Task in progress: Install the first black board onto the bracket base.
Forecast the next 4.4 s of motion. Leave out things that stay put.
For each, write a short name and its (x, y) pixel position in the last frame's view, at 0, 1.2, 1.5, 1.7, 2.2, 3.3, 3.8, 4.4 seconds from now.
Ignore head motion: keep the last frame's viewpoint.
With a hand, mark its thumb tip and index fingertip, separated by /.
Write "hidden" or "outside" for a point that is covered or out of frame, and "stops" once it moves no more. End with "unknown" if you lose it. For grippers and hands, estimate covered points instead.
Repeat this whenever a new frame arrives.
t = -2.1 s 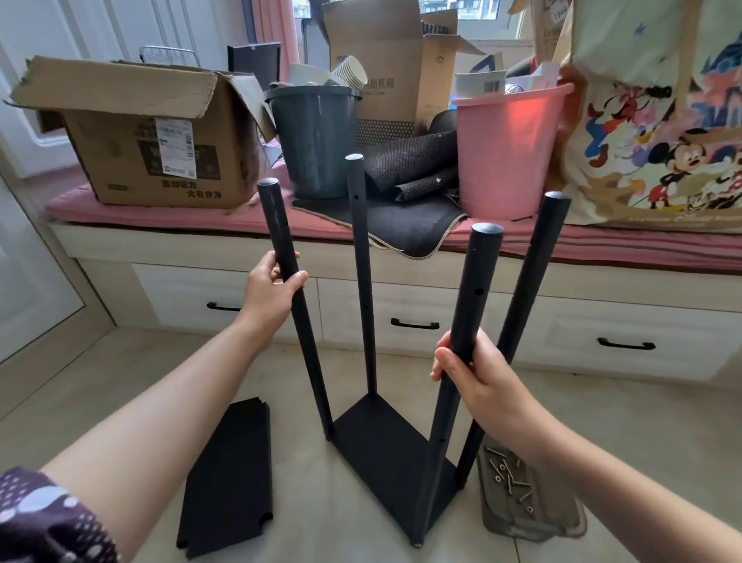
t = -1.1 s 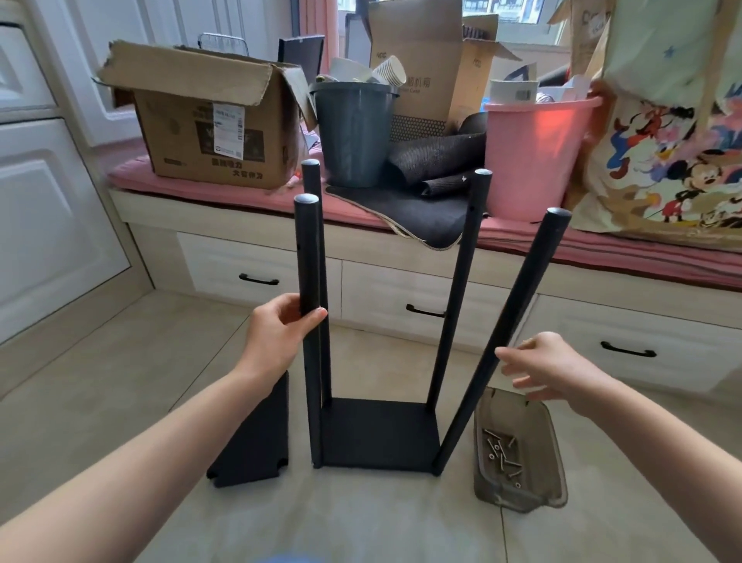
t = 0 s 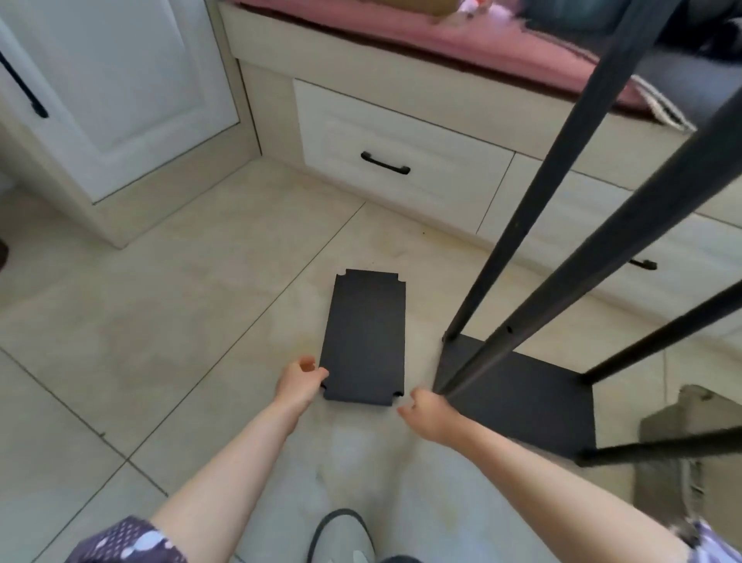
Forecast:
black notched shelf board: (365, 337) (352, 311) (333, 290) (326, 262) (396, 67) outside outside outside
left hand: (325, 373)/(313, 362) (313, 352)/(292, 334) (287, 326)/(292, 328) (260, 296)/(281, 305) outside unknown
right hand: (403, 404)/(409, 410) (388, 340)/(395, 336) (394, 309)/(396, 300) (431, 289)/(425, 269) unknown

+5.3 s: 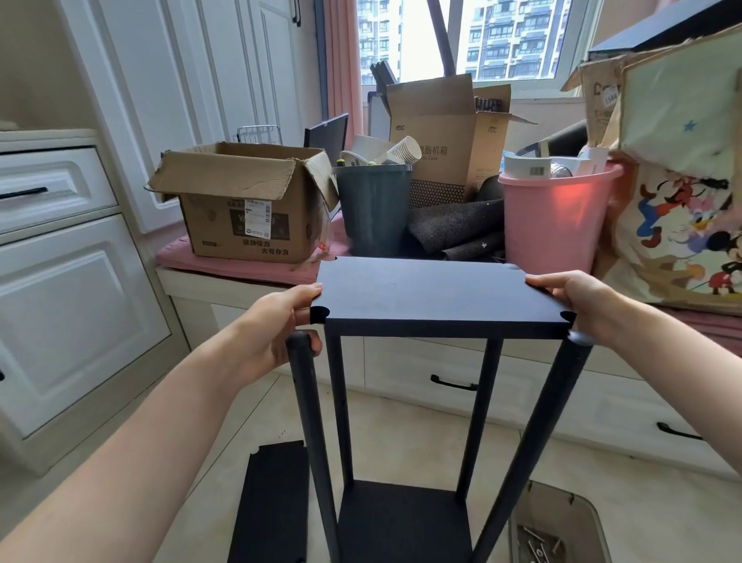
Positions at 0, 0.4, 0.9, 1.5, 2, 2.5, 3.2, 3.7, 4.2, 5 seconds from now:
black notched shelf board: (438, 294) (441, 296) (449, 299) (454, 301) (440, 307) (437, 309) (433, 321) (430, 353) (431, 353) (428, 359)
left hand: (323, 282)/(335, 299) (323, 285)/(329, 300) (344, 274)/(352, 292) (356, 273)/(360, 292) (346, 278)/(349, 278) (337, 296)/(348, 299) (339, 301)/(345, 301) (341, 333)/(351, 326) stops
right hand: (520, 283)/(514, 291) (526, 285)/(516, 295) (536, 284)/(522, 295) (538, 281)/(530, 298) (533, 289)/(528, 299) (530, 291)/(526, 301) (527, 308)/(521, 319) (519, 341)/(504, 351) (526, 342)/(519, 361) (521, 366)/(523, 378)

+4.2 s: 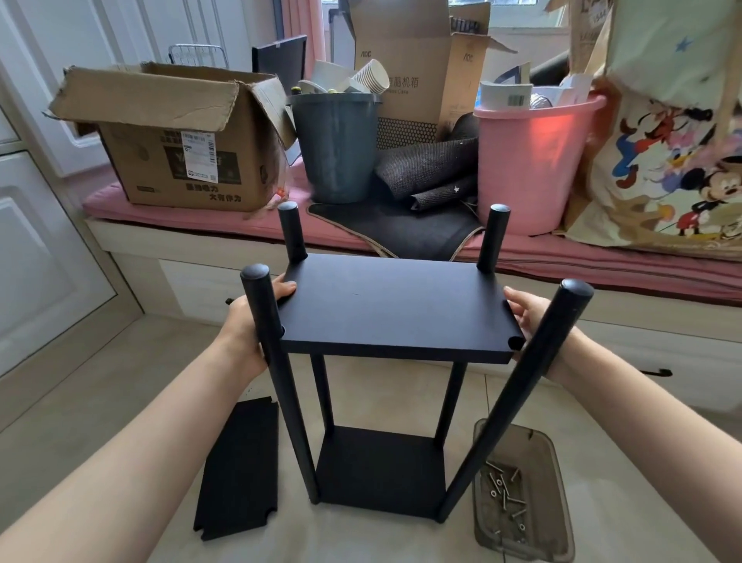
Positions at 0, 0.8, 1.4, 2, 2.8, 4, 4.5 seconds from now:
black notched shelf board: (397, 303) (393, 309) (393, 317) (394, 348) (393, 359) (390, 364) (393, 367)
left hand: (295, 285)/(306, 283) (291, 289)/(306, 281) (289, 296)/(302, 294) (298, 328)/(311, 326) (297, 337)/(311, 336) (300, 346)/(312, 341) (306, 355)/(312, 359)
right hand: (498, 287)/(490, 307) (492, 313)/(494, 325) (498, 325)/(499, 334) (494, 359)/(496, 372) (485, 371)/(487, 385) (476, 377)/(477, 391) (474, 373)/(473, 389)

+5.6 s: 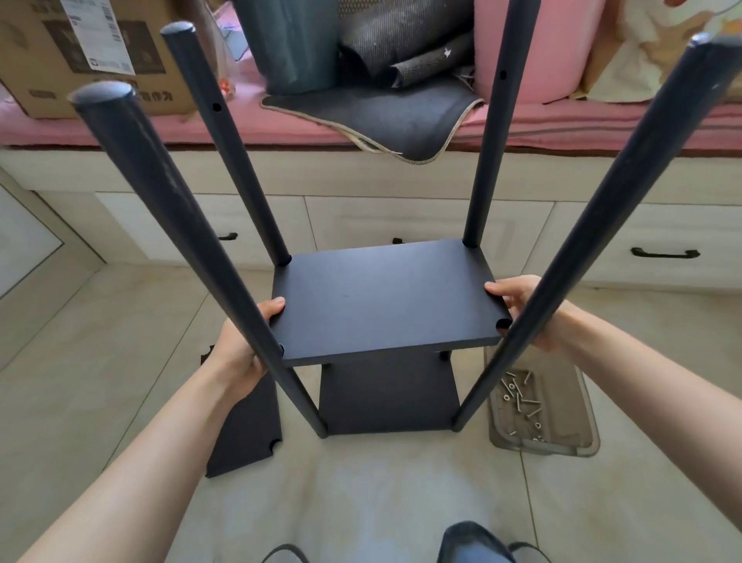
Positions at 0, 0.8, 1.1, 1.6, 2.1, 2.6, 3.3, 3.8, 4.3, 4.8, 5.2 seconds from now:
black four-post rack frame: (388, 395) (388, 395) (382, 385) (383, 424) (346, 404) (423, 444) (440, 437) (450, 418) (455, 400) (450, 389) (445, 401)
black notched shelf board: (386, 298) (379, 290) (371, 283) (361, 294) (355, 296) (361, 299) (368, 294) (374, 292) (386, 290) (385, 288) (374, 286)
left hand: (283, 301)/(294, 307) (275, 281)/(285, 287) (259, 318)/(275, 320) (364, 371)/(357, 321) (459, 400)/(450, 335) (434, 396)/(434, 352) (437, 393)/(431, 342) (441, 386)/(432, 345) (443, 380)/(447, 339) (442, 373)/(444, 331) (438, 372)/(429, 329)
right hand: (480, 288)/(474, 299) (472, 289)/(469, 293) (470, 299)/(471, 302) (461, 323)/(444, 342) (453, 331)/(438, 347) (442, 333)/(431, 345) (454, 349)/(434, 358) (551, 408)/(544, 414) (523, 407)/(524, 411) (528, 405)/(526, 404) (529, 396)/(538, 401)

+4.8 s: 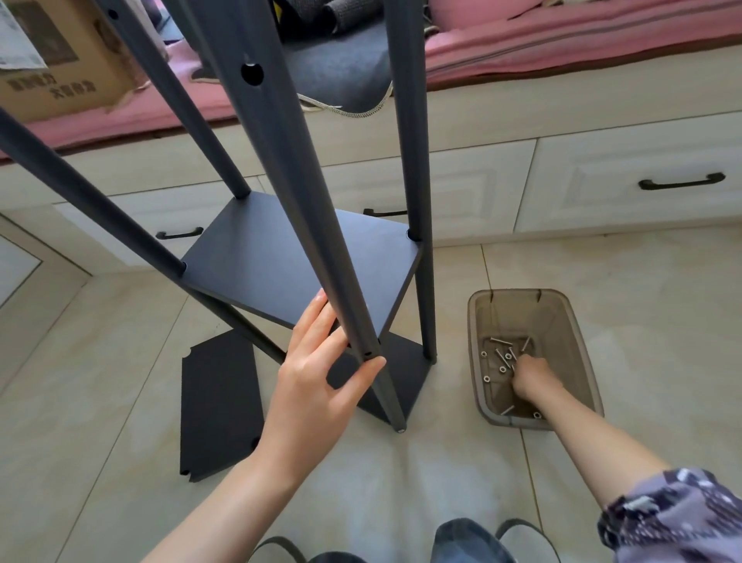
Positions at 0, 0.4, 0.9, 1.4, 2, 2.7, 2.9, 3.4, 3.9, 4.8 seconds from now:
black four-post rack frame: (388, 377) (388, 385) (369, 410) (286, 370) (282, 373) (265, 379) (267, 377) (276, 366) (299, 370) (296, 381)
black notched shelf board: (296, 265) (292, 264) (283, 265) (277, 267) (275, 263) (277, 267) (280, 267) (281, 262) (275, 272) (270, 278)
silver screw: hidden (516, 357) (380, 368) (378, 359) (368, 356) (360, 361) (367, 361) (377, 346) (398, 365) (398, 356)
left hand: (380, 359)/(373, 309) (379, 357)/(366, 307) (379, 356)/(361, 297) (380, 353)/(359, 297) (379, 350)/(357, 291) (344, 310)/(356, 308) (345, 316)/(356, 312) (348, 303)/(358, 299) (362, 327)/(372, 313) (364, 330)/(377, 319)
right hand: (525, 375)/(525, 374) (518, 367)/(528, 372) (381, 387)/(381, 392) (383, 370)/(379, 383) (357, 367)/(369, 373) (342, 369)/(357, 329) (353, 376)/(365, 334) (375, 360)/(369, 321) (399, 374)/(391, 344) (402, 375)/(410, 344)

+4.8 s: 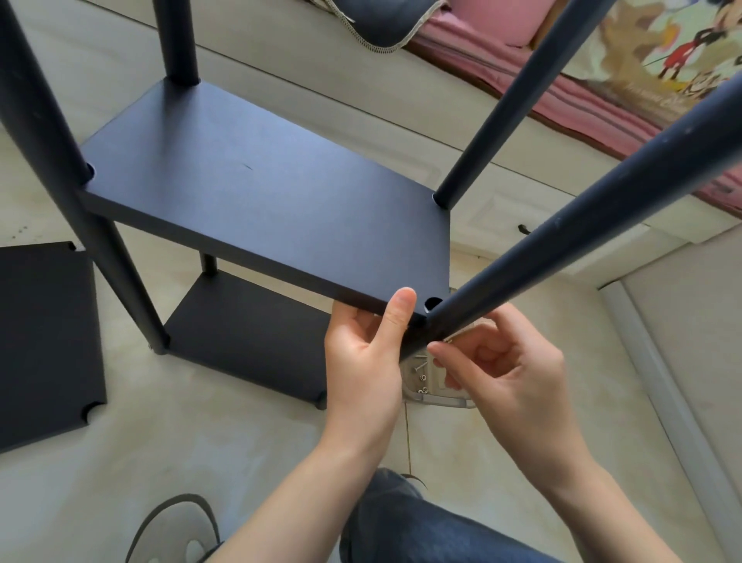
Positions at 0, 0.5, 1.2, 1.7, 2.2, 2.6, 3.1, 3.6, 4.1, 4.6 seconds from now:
black four-post rack frame: (255, 334) (251, 357) (253, 370) (243, 369) (228, 370) (215, 367) (209, 357) (276, 407) (316, 418) (327, 398)
black notched shelf board: (278, 192) (292, 197) (294, 207) (287, 207) (288, 204) (287, 208) (275, 204) (249, 198) (276, 185) (274, 187)
left hand: (404, 290)/(401, 281) (389, 279)/(388, 280) (383, 287)/(391, 286) (372, 289)/(382, 285) (371, 293)/(373, 289) (368, 298)/(375, 292) (367, 296)/(374, 295) (319, 300)/(267, 294) (365, 362)/(371, 292) (355, 357)/(362, 309)
right hand: (433, 346)/(448, 316) (432, 357)/(443, 321) (410, 351)/(433, 310) (399, 353)/(410, 306) (413, 362)/(415, 314) (403, 354)/(421, 322) (388, 344)/(409, 280) (358, 367)/(368, 273) (351, 353)/(361, 267) (392, 241)/(356, 242)

